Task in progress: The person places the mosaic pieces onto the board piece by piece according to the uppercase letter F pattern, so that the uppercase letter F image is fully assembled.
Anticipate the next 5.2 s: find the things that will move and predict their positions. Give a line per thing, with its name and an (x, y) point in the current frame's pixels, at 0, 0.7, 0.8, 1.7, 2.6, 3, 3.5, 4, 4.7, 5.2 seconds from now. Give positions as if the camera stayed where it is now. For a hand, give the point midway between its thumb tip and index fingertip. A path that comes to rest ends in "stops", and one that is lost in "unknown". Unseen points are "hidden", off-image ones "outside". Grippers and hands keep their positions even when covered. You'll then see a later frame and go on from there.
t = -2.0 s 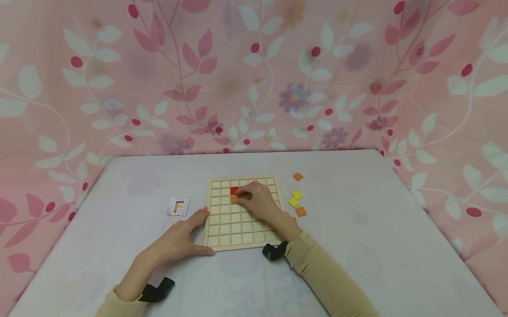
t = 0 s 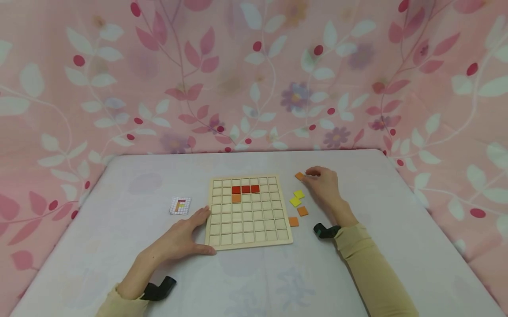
orange square tile: (300, 176) (299, 176) (300, 176) (296, 173) (249, 190) (239, 199) (238, 205) stops
right hand: (303, 176) (301, 177) (301, 177) (297, 174) (250, 191) (241, 199) (238, 206) stops

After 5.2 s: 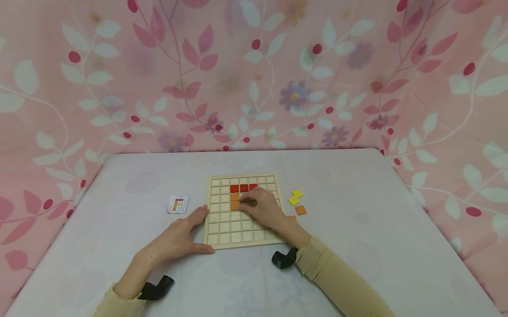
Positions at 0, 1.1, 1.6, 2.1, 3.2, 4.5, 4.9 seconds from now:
orange square tile: (301, 210) (301, 210) (301, 210) (300, 210) (299, 206) (240, 205) (236, 211)
right hand: (237, 205) (288, 188) (305, 195) (301, 207) (301, 207) (242, 206) (236, 212)

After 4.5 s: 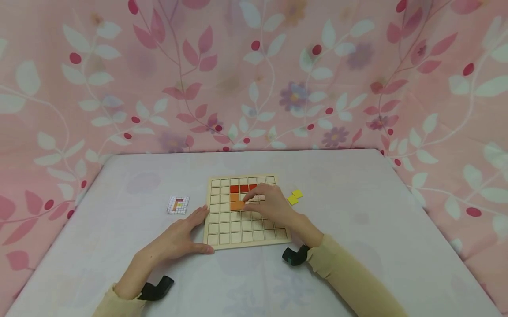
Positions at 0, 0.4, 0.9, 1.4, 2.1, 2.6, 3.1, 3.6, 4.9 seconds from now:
orange square tile: (240, 205) (236, 212) stops
right hand: (242, 206) (236, 213) (235, 216) (235, 217) (236, 216) (236, 216) (257, 202) (287, 203) (292, 218)

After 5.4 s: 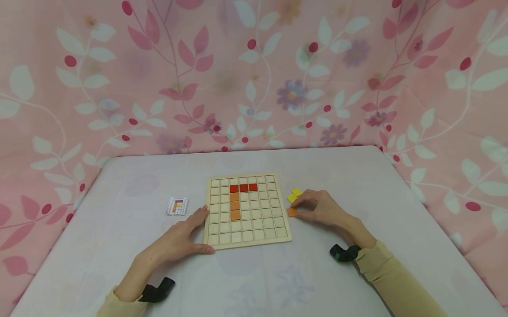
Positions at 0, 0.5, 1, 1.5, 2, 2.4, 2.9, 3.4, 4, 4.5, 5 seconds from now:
orange square tile: (292, 212) (290, 208) (265, 208) (239, 215) (236, 221) (236, 226) stops
right hand: (293, 214) (291, 209) (267, 209) (240, 217) (235, 223) (235, 228) (235, 227) (235, 228) (237, 225) (270, 202) (294, 197)

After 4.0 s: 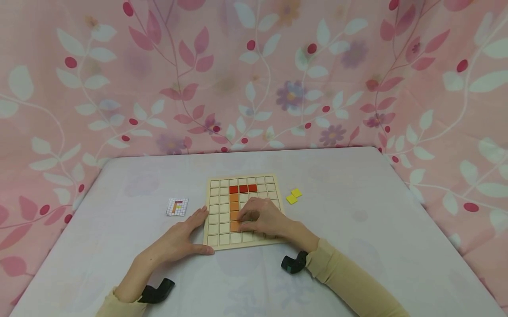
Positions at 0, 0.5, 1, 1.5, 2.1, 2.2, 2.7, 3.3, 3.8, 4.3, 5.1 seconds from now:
yellow square tile: (291, 199) (291, 199) (291, 199) (291, 199) (290, 199) (290, 199) (290, 197) (260, 202) (244, 204) stops
right hand: (236, 226) (270, 202) (294, 197) (294, 200) (293, 200) (293, 200) (294, 198) (262, 204) (246, 205) stops

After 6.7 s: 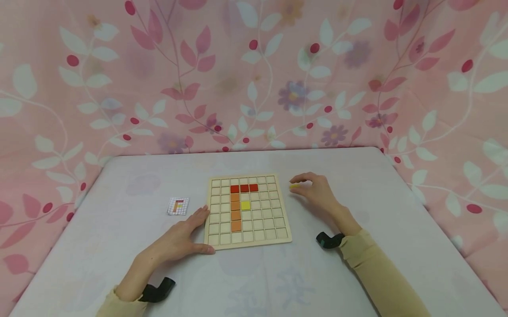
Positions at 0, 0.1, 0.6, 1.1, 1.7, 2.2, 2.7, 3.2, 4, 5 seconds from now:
yellow square tile: (294, 187) (294, 187) (294, 188) (295, 188) (294, 188) (290, 186) (266, 194) (257, 200) (255, 204) (255, 204)
right hand: (290, 186) (292, 186) (296, 188) (296, 189) (296, 188) (292, 186) (268, 195) (257, 202) stops

